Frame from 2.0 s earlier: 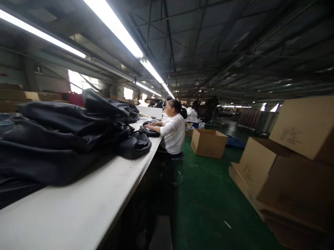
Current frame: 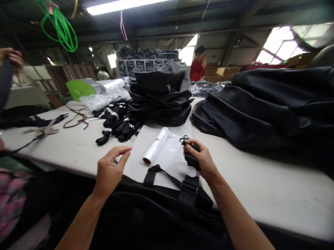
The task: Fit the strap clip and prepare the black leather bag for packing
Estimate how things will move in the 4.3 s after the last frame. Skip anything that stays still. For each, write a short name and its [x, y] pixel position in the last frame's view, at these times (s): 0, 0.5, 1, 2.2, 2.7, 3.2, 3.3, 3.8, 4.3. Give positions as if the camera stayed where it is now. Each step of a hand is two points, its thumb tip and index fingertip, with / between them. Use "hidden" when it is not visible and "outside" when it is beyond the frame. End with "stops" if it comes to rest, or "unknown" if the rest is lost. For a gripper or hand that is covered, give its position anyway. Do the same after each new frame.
black leather bag with handles: [151, 222] [151, 234] [159, 230] [157, 226] [157, 223] [159, 227] [160, 231] outside outside
black bundled strap with clips: [192, 157] [176, 213] outside outside outside outside outside [149, 249] [142, 223]
left hand: [131, 154]/[132, 152] outside/[105, 248] outside [84, 238]/[88, 235] [82, 243]/[88, 238] [80, 248]/[87, 243] [80, 243]/[86, 241] outside/[96, 244] outside/[126, 238]
right hand: [186, 146]/[186, 142] [160, 188]/[164, 180] outside [92, 225]/[90, 217] [90, 231]/[90, 226] [91, 249]/[87, 238] outside/[93, 228] outside/[150, 244] [146, 225]/[142, 223]

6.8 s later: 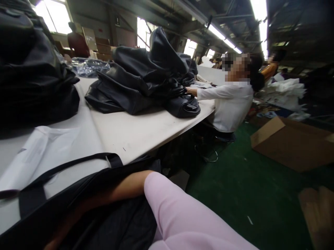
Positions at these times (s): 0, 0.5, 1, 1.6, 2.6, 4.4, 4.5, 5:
black leather bag with handles: hidden [96, 227] [75, 220] [83, 190] stops
roll of white plastic bags: [22, 161] [22, 161] [22, 161] [24, 164] [27, 163] [36, 162] [38, 161] [60, 149]
thin translucent plastic bag: hidden hidden hidden hidden hidden [74, 149] [74, 149] [88, 146]

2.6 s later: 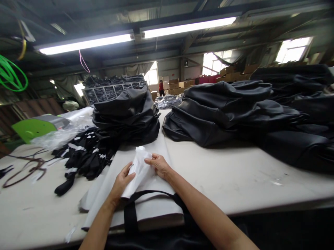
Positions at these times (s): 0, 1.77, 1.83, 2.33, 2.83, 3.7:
roll of white plastic bags: [134, 172] [135, 171] [136, 171] [147, 165] [138, 175] [126, 173]
thin translucent plastic bag: hidden [154, 168] [154, 168] [162, 168] [155, 180] [150, 169]
left hand: [135, 171]/[133, 163] [140, 164]/[131, 162] [139, 163]/[130, 163] [153, 175]/[142, 163] [139, 172]/[144, 175] [130, 174]/[132, 169]
right hand: [144, 161]/[145, 158] [157, 155]/[160, 157] [157, 153]/[161, 155] [169, 143]/[168, 147] [149, 165]/[152, 166] [151, 154]/[152, 158]

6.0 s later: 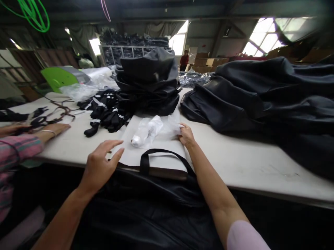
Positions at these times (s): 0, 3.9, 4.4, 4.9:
black leather bag with handles: [151, 212] [167, 192] [156, 211] [132, 223]

